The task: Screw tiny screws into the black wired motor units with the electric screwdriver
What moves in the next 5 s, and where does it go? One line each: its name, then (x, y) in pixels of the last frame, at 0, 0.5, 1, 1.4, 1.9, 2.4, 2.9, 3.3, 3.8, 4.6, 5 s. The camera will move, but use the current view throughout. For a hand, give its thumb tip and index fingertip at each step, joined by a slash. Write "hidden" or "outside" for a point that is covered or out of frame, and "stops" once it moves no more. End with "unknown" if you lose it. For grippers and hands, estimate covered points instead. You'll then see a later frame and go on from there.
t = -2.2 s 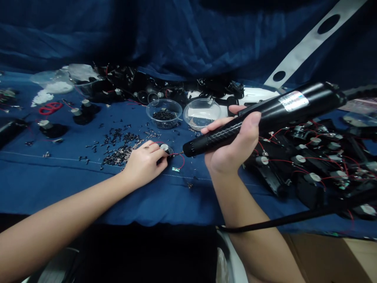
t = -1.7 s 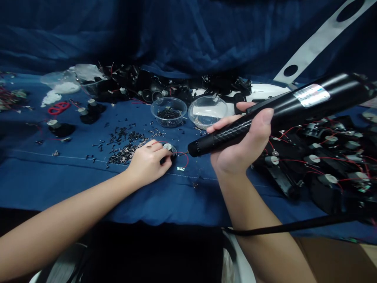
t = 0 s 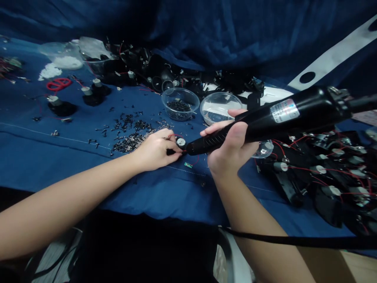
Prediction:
black electric screwdriver: (266, 123) (211, 97) (217, 98) (222, 99) (269, 112) (236, 119) (239, 117) (269, 114) (256, 116) (257, 116) (250, 116)
oblong black plastic housing: hidden hidden hidden hidden hidden hidden (188, 23) (140, 121) (167, 140) (167, 143) (169, 146)
left hand: (179, 152)/(180, 153) (179, 152)/(178, 154) (179, 152)/(178, 154) (179, 153)/(181, 153) (152, 110)/(158, 111) (195, 81)/(190, 79) (187, 54)/(186, 42) (153, 126)/(142, 104) (176, 142)/(166, 133) (172, 144)/(163, 146) (177, 150)/(185, 139)
right hand: (239, 122)/(223, 118) (173, 121)/(180, 108) unknown

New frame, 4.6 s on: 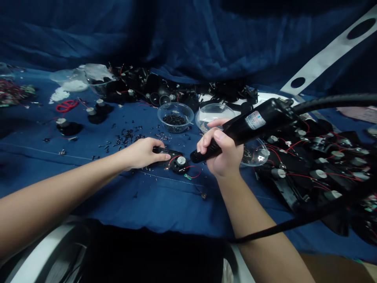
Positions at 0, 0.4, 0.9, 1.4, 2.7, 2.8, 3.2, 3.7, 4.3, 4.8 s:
oblong black plastic housing: (166, 155) (168, 158) (167, 159) (168, 159) (168, 159) (168, 159) (167, 160) (164, 161) (164, 162) (165, 166)
left hand: (170, 156)/(162, 158) (175, 162)/(183, 150) (167, 173)/(173, 159) (170, 173)/(174, 162) (169, 171)/(178, 162) (169, 171)/(177, 163) (169, 170)/(173, 167) (165, 170)/(173, 165) (169, 171)/(174, 167) (170, 171)/(173, 168)
right hand: (212, 130)/(211, 126) (207, 133)/(207, 127) (207, 132)/(206, 126) (207, 131)/(207, 126) (209, 131)/(206, 126) (209, 130)/(206, 126) (205, 132)/(204, 127) stops

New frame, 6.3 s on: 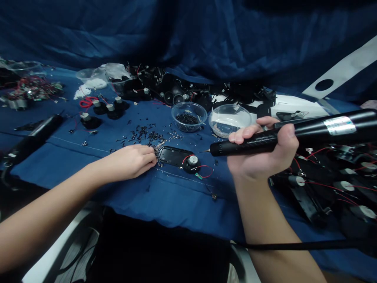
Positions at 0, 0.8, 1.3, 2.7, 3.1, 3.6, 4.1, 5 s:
black electric screwdriver: (295, 136) (285, 137) (294, 142) (233, 105) (232, 108) (233, 104) (223, 109) (242, 119)
black motor unit with red wires: (191, 164) (191, 164) (191, 164) (193, 163) (194, 165) (196, 167) (197, 168) (198, 171)
oblong black plastic housing: (176, 157) (176, 157) (176, 157) (182, 158) (183, 162) (184, 163) (184, 162) (188, 164)
left hand: (155, 163)/(152, 168) (186, 152)/(188, 149) (194, 157)/(196, 155) (184, 156)/(183, 158) (186, 159)/(185, 159) (186, 157)/(187, 159) (187, 164)/(192, 156) (191, 176)/(190, 161)
right hand: (292, 123)/(261, 122) (309, 120)/(264, 122) (326, 127)/(272, 125) (203, 105)/(198, 113) (201, 109)/(199, 117) (198, 108)/(199, 118) (189, 122)/(192, 121) (205, 125)/(203, 118)

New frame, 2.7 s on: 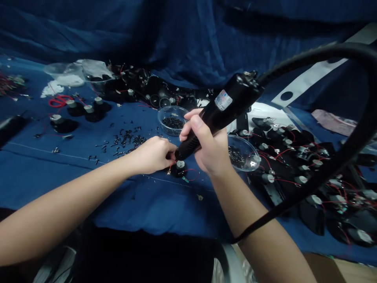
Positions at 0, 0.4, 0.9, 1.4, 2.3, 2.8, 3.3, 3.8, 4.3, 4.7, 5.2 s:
black electric screwdriver: (215, 116) (214, 119) (215, 116) (207, 120) (223, 129) (207, 117) (246, 131) (354, 215) (292, 161) (279, 146) (229, 152)
black motor unit with red wires: (180, 168) (181, 171) (183, 173) (184, 174) (185, 176) (184, 175) (184, 174) (203, 170) (207, 174) (207, 174) hidden
oblong black plastic housing: (169, 164) (170, 167) (171, 169) (171, 168) (174, 170) (175, 170) (176, 170) (185, 161) (194, 150) stops
black motor unit with red wires: (62, 123) (62, 123) (62, 123) (62, 123) (62, 123) (62, 123) (62, 123) (62, 123) (56, 126) (69, 120) (172, 148)
left hand: (171, 161)/(170, 163) (173, 164)/(172, 164) (173, 162)/(174, 164) (174, 169)/(179, 160) (178, 181)/(177, 165) unknown
right hand: (188, 116)/(184, 122) (187, 119)/(185, 126) (184, 119)/(185, 127) (175, 132)/(178, 129) (190, 135)/(189, 127) (177, 128)/(182, 124) (198, 142)/(200, 112) (351, 213)/(341, 175) (290, 152)/(284, 136) (245, 142)/(246, 130) (211, 156)/(206, 145)

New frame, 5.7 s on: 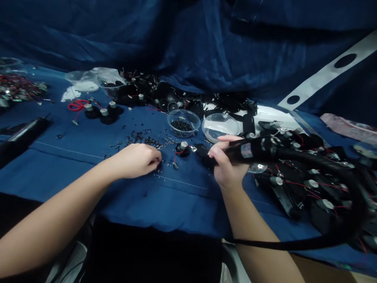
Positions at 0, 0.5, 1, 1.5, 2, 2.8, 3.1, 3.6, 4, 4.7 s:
black electric screwdriver: (243, 152) (237, 151) (236, 148) (245, 149) (253, 154) (245, 151) (260, 151) (251, 149) stops
black motor unit with red wires: (183, 149) (183, 149) (183, 149) (183, 149) (183, 149) (188, 162) stops
left hand: (156, 162)/(157, 166) (155, 140)/(160, 142) (156, 142)/(159, 147) (169, 146)/(170, 148) (176, 154)/(173, 156) (184, 155)/(179, 157) (172, 135)/(168, 133) (184, 176)/(188, 179) (182, 169)/(185, 169) (185, 167)/(181, 170)
right hand: (213, 147)/(220, 139) (212, 149)/(216, 140) (212, 146)/(214, 139) (221, 145)/(223, 138) (232, 142)/(235, 138) (226, 145)/(225, 139) (250, 144)/(241, 138) (228, 144)/(228, 139) stops

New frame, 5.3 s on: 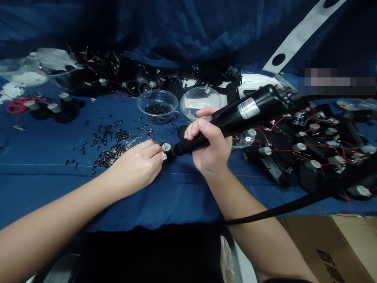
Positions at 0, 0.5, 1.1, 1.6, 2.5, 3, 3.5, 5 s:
left hand: (166, 159)/(162, 164) (166, 156)/(164, 157) (156, 155)/(159, 154) (165, 156)/(163, 158) (165, 156)/(163, 158) (159, 169)/(150, 175) (163, 156)/(161, 158) (162, 158)/(160, 156)

